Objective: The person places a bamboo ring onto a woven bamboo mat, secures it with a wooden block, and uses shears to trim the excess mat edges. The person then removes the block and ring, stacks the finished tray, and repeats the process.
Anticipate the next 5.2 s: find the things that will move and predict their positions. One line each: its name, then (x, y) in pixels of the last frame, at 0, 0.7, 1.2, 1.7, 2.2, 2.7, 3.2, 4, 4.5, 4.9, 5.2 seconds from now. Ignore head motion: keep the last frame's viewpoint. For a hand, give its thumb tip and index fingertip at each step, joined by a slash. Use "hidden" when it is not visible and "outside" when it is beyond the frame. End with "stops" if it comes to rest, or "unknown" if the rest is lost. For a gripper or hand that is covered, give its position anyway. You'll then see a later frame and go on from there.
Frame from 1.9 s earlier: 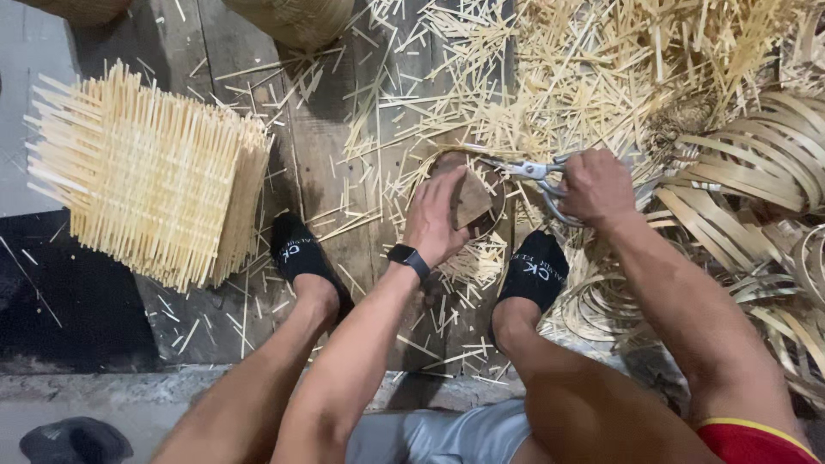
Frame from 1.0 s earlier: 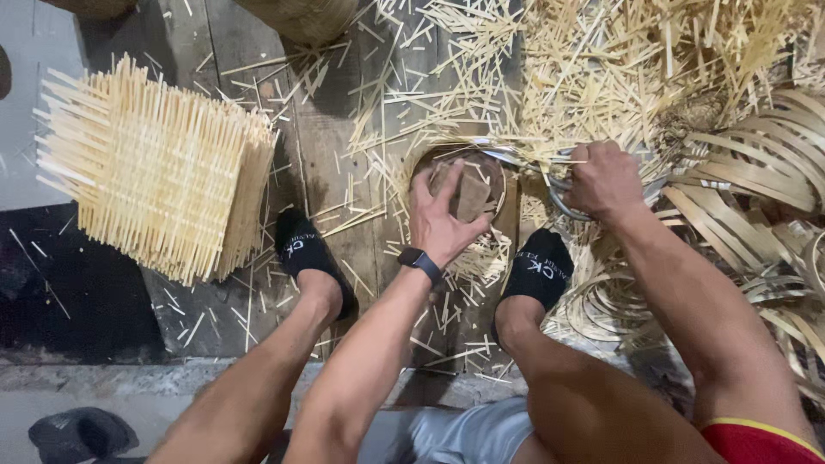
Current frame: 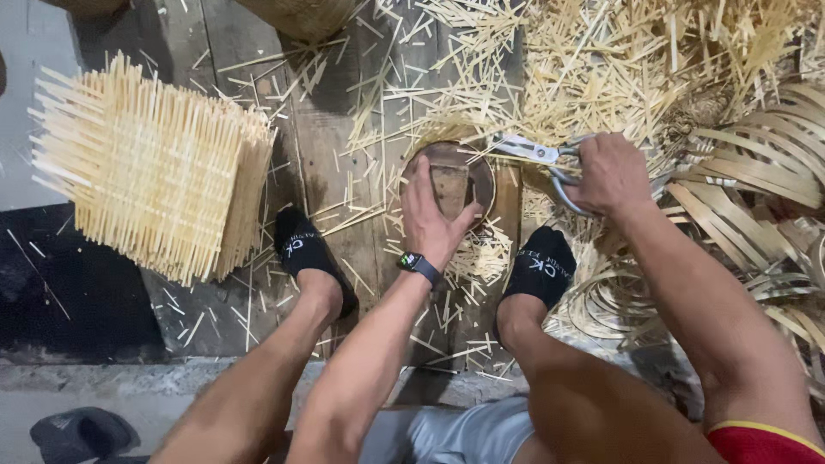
grey metal shears: (544, 155) (524, 160) (523, 161) (630, 119) (626, 128) stops
round wooden block with handle: (451, 184) (468, 190) (470, 199) (462, 197) (478, 204) (482, 198) (476, 188) (505, 192) (532, 194) (519, 224) (499, 239)
round woven bamboo tray: (450, 180) (461, 186) (462, 193) (464, 193) (478, 198) (481, 198) (476, 190) (494, 173) (446, 176) (432, 169) (444, 119)
left hand: (476, 207)/(421, 154) (462, 222)/(471, 158) (455, 220)/(490, 176) (438, 149)/(431, 149) (478, 150)/(473, 146) (442, 190)/(437, 186) (450, 216)/(457, 217) (470, 173)/(466, 167) (407, 140)/(411, 160) (475, 189)/(445, 160) (438, 176)/(452, 159)
right hand: (555, 177)/(592, 154) (551, 176)/(571, 159) (554, 165)/(565, 160) (586, 168)/(649, 137) (510, 187)/(516, 188) (525, 203)/(526, 202) (509, 212)/(512, 220) (478, 224)/(526, 168) (548, 213)/(557, 169) (538, 242)/(535, 207) (519, 256)/(519, 218)

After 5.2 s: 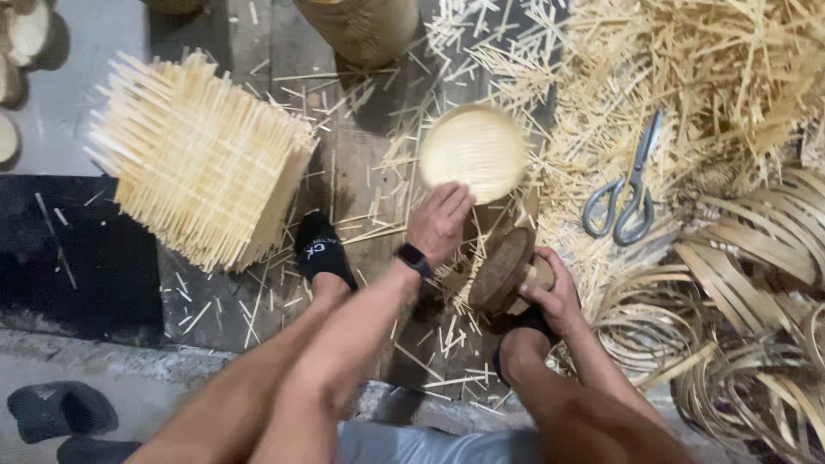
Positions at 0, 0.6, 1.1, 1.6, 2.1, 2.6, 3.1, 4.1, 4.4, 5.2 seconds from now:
round wooden block with handle: (508, 271) (510, 267) (507, 256) (476, 213) (474, 197) hidden hidden hidden hidden hidden
round woven bamboo tray: (473, 153) outside outside stops
woven bamboo mat: (200, 157) (200, 157) (200, 157) (200, 157) (188, 150) (469, 206) (475, 203) (475, 180) (478, 164) (487, 208)
thin bamboo ring: hidden hidden hidden hidden hidden hidden hidden outside outside (795, 398)
left hand: (459, 204)/(474, 190) outside (406, 96)/(394, 58) (413, 187)/(397, 170) (219, 165)/(216, 155) (477, 291)/(490, 270) (431, 212)/(419, 202) (466, 247)/(484, 212) (472, 238)/(486, 199) (611, 184)/(644, 194)
right hand: (526, 287)/(528, 252) (533, 279)/(529, 248) (532, 265)/(520, 230) (513, 225)/(504, 230) (529, 231)/(518, 237) (526, 222)/(521, 216) (525, 221)/(530, 210) (759, 278)/(754, 285) outside (675, 351)/(773, 271)

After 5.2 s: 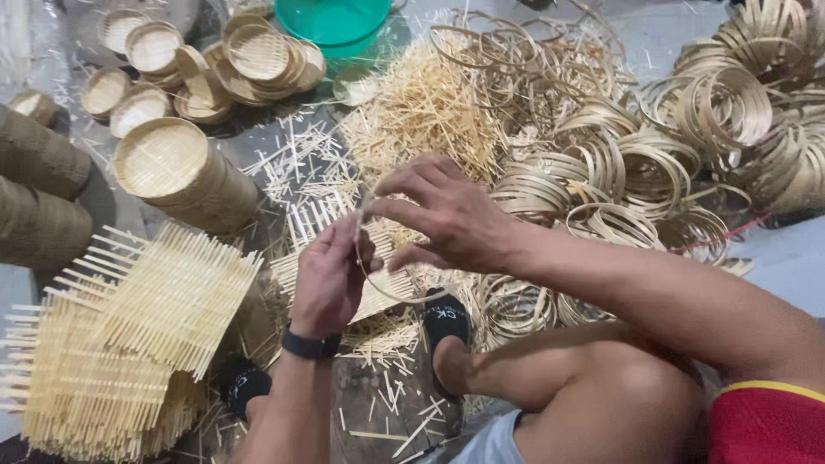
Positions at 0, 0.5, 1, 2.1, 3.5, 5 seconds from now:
woven bamboo mat: (338, 255) (338, 255) (338, 255) (338, 255) (352, 304) (341, 295)
thin bamboo ring: (406, 245) (381, 344) (383, 345) (328, 290) (356, 307) (346, 295)
left hand: (342, 222)/(365, 219) (311, 239)/(347, 294) (288, 263)/(323, 305) (278, 275)/(290, 280) (328, 323)/(320, 318) (334, 265)/(337, 269)
right hand: (393, 267)/(375, 210) (339, 298)/(339, 286) (328, 300)/(333, 288) (379, 263)/(381, 257) (390, 282)/(393, 277) (338, 257)/(346, 266)

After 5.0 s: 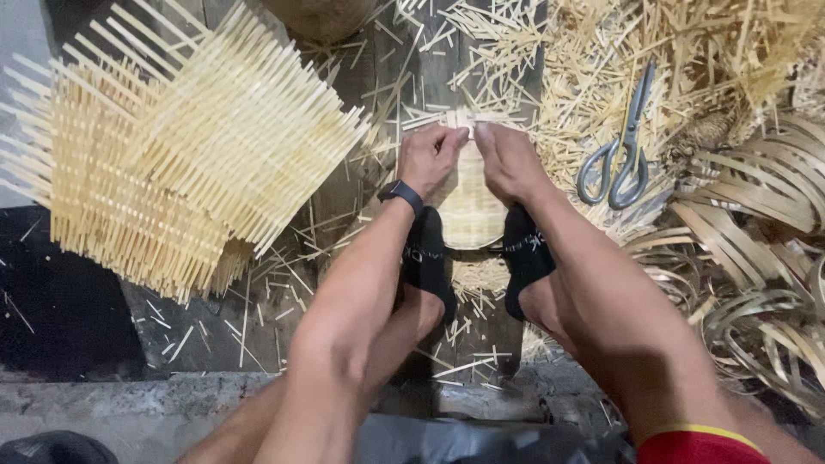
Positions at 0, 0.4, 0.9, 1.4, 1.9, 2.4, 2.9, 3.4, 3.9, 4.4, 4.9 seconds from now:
grey metal shears: (627, 142) (627, 142) (627, 142) (628, 147) (616, 200) (578, 200) (568, 181) (553, 173) (547, 173) (543, 174) (537, 166)
round wooden block with handle: hidden hidden (481, 216) (491, 211) (497, 196) (497, 192) (498, 191) (499, 204) (490, 192) (492, 201) (489, 199)
woven bamboo mat: (469, 193) (488, 210) (504, 242) (508, 220) (512, 202) stops
left hand: (460, 127)/(457, 132) (482, 151)/(468, 133) (469, 270)/(493, 260) (512, 232)/(464, 179) (507, 235)/(490, 158) (504, 225)/(468, 169) (502, 222)/(476, 160) (479, 228)/(500, 163) (519, 215)/(471, 170) (494, 235)/(492, 179) (511, 227)/(481, 172)
right hand: (476, 124)/(475, 136) (533, 110)/(534, 111) (615, 194)/(616, 188) (596, 189)/(598, 184) (588, 213)/(584, 237) (571, 223)/(600, 224) (587, 197)/(605, 186) (564, 196)/(597, 176) (555, 196)/(587, 168) (560, 192)/(588, 177) (577, 188)/(584, 167)

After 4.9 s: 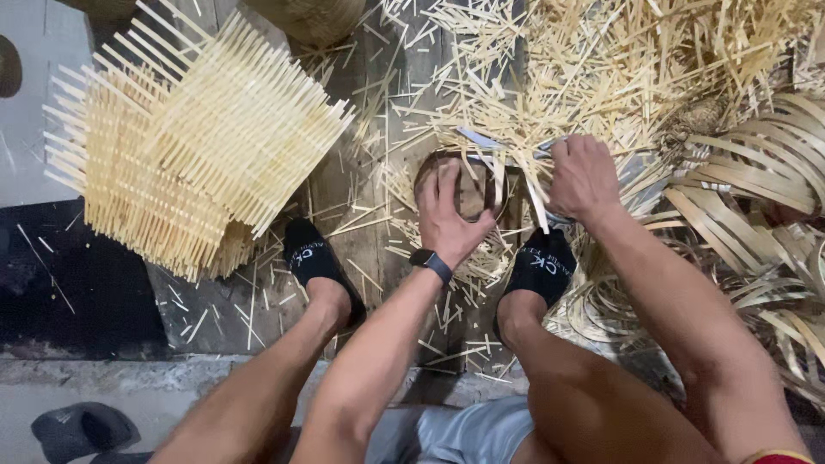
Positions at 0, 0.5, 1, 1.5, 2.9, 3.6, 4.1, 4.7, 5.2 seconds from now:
grey metal shears: (518, 155) (528, 168) (543, 166) (549, 171) (550, 199) (538, 171) (593, 135) stops
round wooden block with handle: (462, 188) (461, 189) (457, 185) (458, 190) (464, 188) (472, 193) (478, 197) (480, 207) (481, 209)
woven bamboo mat: (459, 187) (459, 185) (454, 183) (456, 190) (463, 188) (468, 192) (478, 195) (481, 206) (482, 209)
left hand: (485, 215)/(452, 161) (474, 219)/(457, 162) (473, 221)/(455, 165) (475, 227)/(478, 171) (476, 217)/(445, 154) (478, 227)/(466, 157) (459, 149)/(452, 150) (442, 158)/(439, 161) (442, 198)/(435, 194)
right hand: (560, 176)/(567, 155) (549, 173)/(574, 183) (552, 184)/(576, 180) (557, 190)/(582, 176) (570, 227)/(575, 203) (554, 189)/(576, 173) (570, 186)/(610, 157) (520, 200)/(530, 197) (526, 205)/(525, 211)

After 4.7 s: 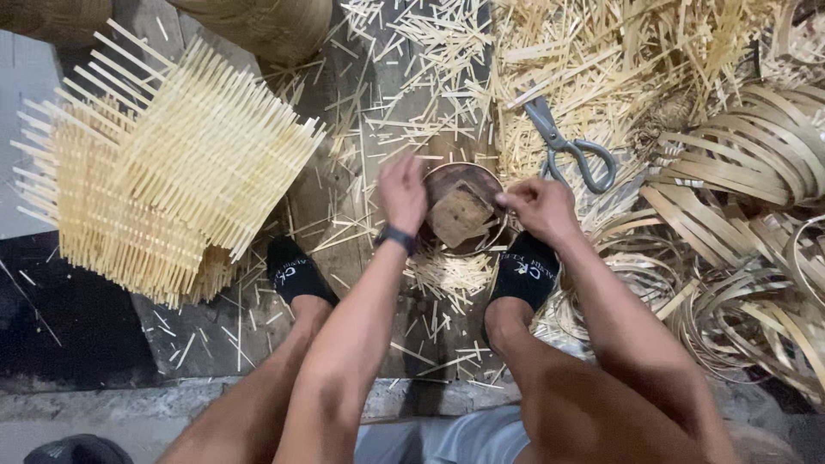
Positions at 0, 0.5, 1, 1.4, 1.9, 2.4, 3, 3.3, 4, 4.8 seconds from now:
round wooden block with handle: (462, 210) (463, 212) (461, 182) (492, 184) (505, 196) (567, 161) (564, 164) (562, 161) (563, 161) (432, 178)
woven bamboo mat: (462, 209) (463, 212) (461, 184) (473, 169) (441, 182) (415, 169) outside outside outside hidden
woven bamboo mat: (217, 144) (217, 144) (217, 144) (217, 144) (217, 144) (217, 144) (217, 144) (217, 144) (217, 144) (203, 127)
left hand: (420, 163)/(419, 166) (423, 203)/(417, 199) (442, 217)/(443, 218) (448, 180)/(444, 181) (399, 152)/(402, 187) (457, 189)/(433, 175) (262, 21)/outside outside outside (245, 178)/(226, 140)
right hand: (500, 201)/(510, 197) (507, 205)/(507, 211) (493, 210)/(493, 218) (473, 211)/(512, 168) (504, 204)/(516, 170) (547, 171)/(609, 127) (544, 174)/(607, 128) (542, 173)/(606, 127) (545, 163)/(610, 122) (481, 180)/(478, 187)

